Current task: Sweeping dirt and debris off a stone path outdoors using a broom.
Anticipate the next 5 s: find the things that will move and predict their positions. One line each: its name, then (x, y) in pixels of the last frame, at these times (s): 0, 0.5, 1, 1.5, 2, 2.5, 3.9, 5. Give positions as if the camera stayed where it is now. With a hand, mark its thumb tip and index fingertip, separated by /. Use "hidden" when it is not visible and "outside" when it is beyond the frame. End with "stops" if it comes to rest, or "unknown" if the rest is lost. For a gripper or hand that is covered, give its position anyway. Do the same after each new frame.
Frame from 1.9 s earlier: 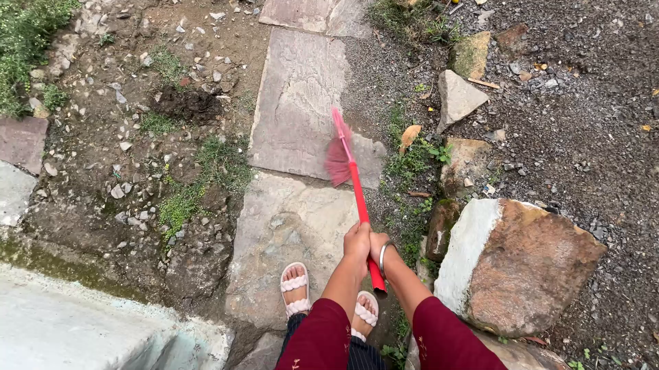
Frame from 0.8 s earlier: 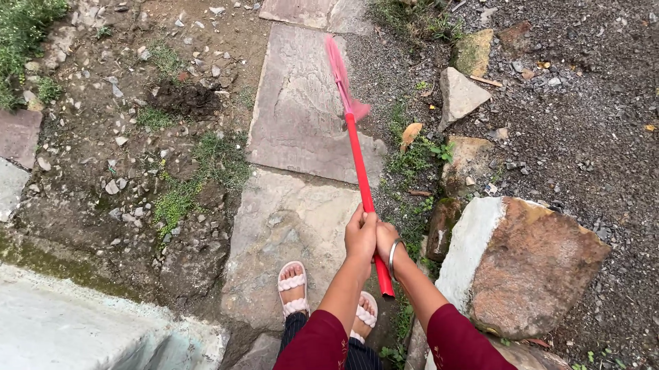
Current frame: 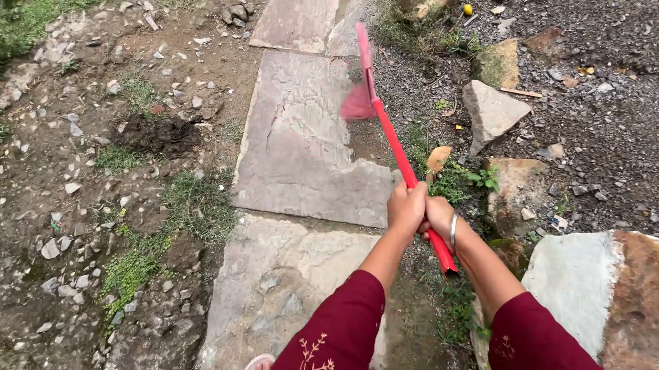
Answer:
pink broom with red handle: (395, 146) (360, 183) (390, 151) (364, 158) (347, 156) (369, 138) (382, 154) (361, 150)
left hand: (423, 185)/(418, 191) (393, 184)/(383, 186) (405, 173)/(406, 174) (387, 186)/(385, 184) (371, 172)/(370, 173) (377, 159)/(379, 166) (346, 164)/(343, 164) (351, 167)/(351, 171)
right hand: (418, 197)/(415, 212) (409, 211)/(410, 227) (407, 189)/(407, 207) (387, 197)/(388, 213) (373, 199)/(375, 214) (373, 181)/(370, 196) (379, 182)/(378, 197) (380, 192)/(385, 210)

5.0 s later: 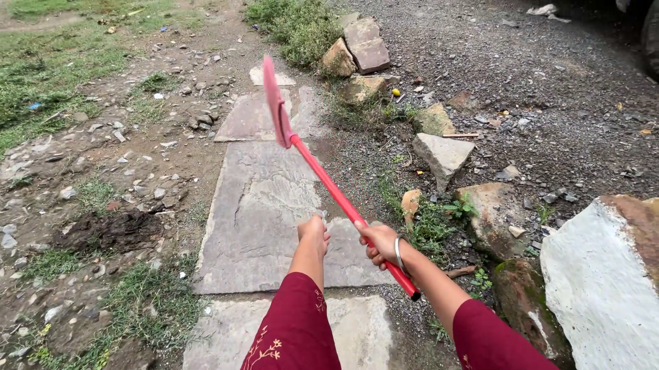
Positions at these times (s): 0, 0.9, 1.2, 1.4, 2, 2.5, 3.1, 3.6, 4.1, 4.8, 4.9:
pink broom with red handle: (323, 177) (310, 180) (330, 194) (344, 189) (322, 177) (282, 209) (292, 154) (317, 164) (359, 170) (369, 153) (364, 172)
left hand: (320, 215)/(322, 222) (320, 206)/(336, 219) (337, 218)/(342, 219) (355, 209)/(358, 217) (337, 200)/(335, 222) (259, 250)/(242, 276) (282, 190)/(277, 216) (331, 198)/(333, 216) (391, 192)/(392, 208) (332, 196)/(334, 197) (329, 196)/(330, 197)
right hand: (356, 222)/(367, 244) (334, 216)/(342, 235) (352, 229)/(359, 247) (357, 231)/(364, 247) (346, 234)/(339, 249) (356, 235)/(346, 246) (370, 239)/(369, 252) (347, 202)/(325, 226) (403, 194)/(416, 231) (431, 185)/(453, 203) (435, 190)/(458, 204)

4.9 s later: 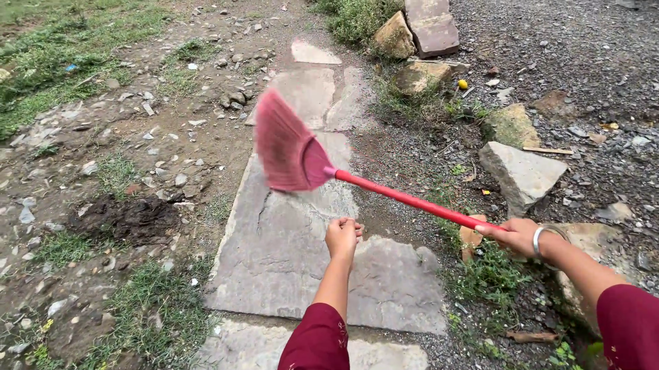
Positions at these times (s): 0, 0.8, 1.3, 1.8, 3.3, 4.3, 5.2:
pink broom with red handle: (395, 194) (350, 170) (388, 136) (413, 148) (411, 134) (371, 160) (405, 151)
left hand: (351, 219)/(352, 220) (337, 205)/(340, 202) (347, 183)/(349, 183) (363, 181)/(367, 183) (380, 176)/(375, 188) (380, 177)/(376, 193) (377, 175)/(372, 186)
right hand: (481, 231)/(508, 251) (394, 197)/(412, 213) (407, 175)/(417, 198) (437, 183)/(449, 203) (424, 180)/(432, 203) (409, 196)/(425, 214) (426, 189)/(438, 207)

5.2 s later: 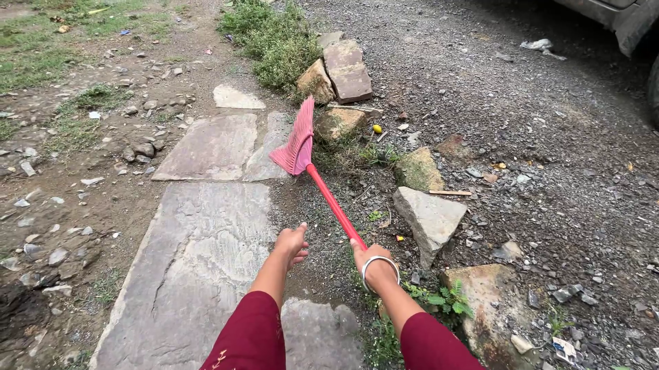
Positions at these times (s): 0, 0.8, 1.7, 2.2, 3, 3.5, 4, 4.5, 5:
pink broom with red handle: (329, 198) (331, 177) (294, 182) (341, 178) (331, 178) (331, 205) (309, 210) (327, 175) (344, 194)
left hand: (304, 223)/(301, 235) (290, 220)/(292, 233) (302, 216)/(303, 234) (287, 220)/(285, 233) (282, 222)/(287, 242) (288, 214)/(291, 232) (300, 211)/(302, 230) (294, 209)/(295, 229) (288, 213)/(295, 234)
right hand: (353, 239)/(368, 257) (351, 225)/(367, 246) (335, 223)/(353, 248) (360, 223)/(375, 244) (355, 224)/(371, 246) (366, 243)/(382, 271) (354, 244)/(375, 263) (361, 231)/(374, 251) (370, 232)/(388, 249)

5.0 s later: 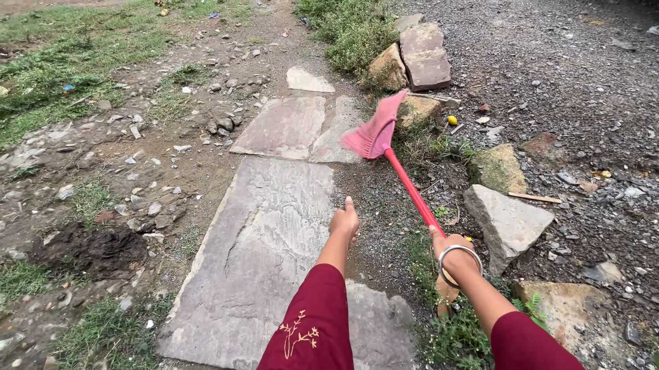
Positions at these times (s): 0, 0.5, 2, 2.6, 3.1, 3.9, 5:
pink broom with red handle: (407, 183) (369, 191) (364, 184) (368, 188) (349, 162) (375, 172) (327, 153)
left hand: (348, 196)/(352, 218) (360, 198)/(365, 222) (353, 200)/(360, 223) (357, 195)/(359, 213) (377, 197)/(370, 203) (392, 215)/(386, 215) (351, 182)/(331, 173)
right hand: (432, 226)/(449, 246) (411, 235)/(431, 258) (381, 211)/(378, 231) (390, 217)/(389, 238) (375, 206)/(370, 233) (390, 229)/(387, 231) (361, 212)/(355, 219)

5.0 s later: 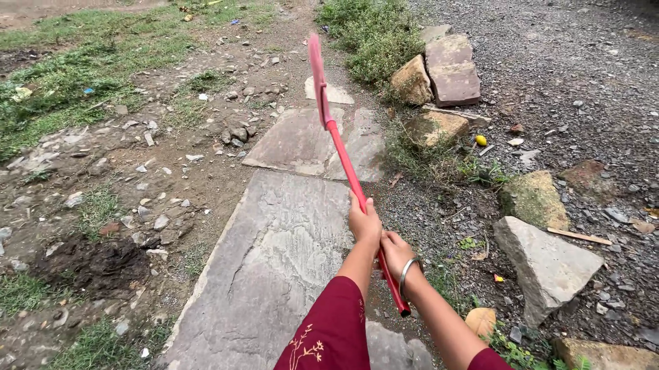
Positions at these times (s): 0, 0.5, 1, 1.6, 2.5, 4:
pink broom with red handle: (347, 165) (344, 175) (330, 175) (377, 164) (371, 177) (424, 185)
left hand: (371, 198)/(350, 187) (369, 207)/(348, 197) (357, 195)/(360, 207) (346, 201)/(350, 214) (381, 206)/(378, 219) (405, 225)/(401, 238)
right hand: (382, 233)/(375, 240) (377, 237)/(370, 252) (370, 236)/(369, 249) (388, 226)/(380, 236) (402, 246)/(396, 249) (435, 246)/(430, 249)

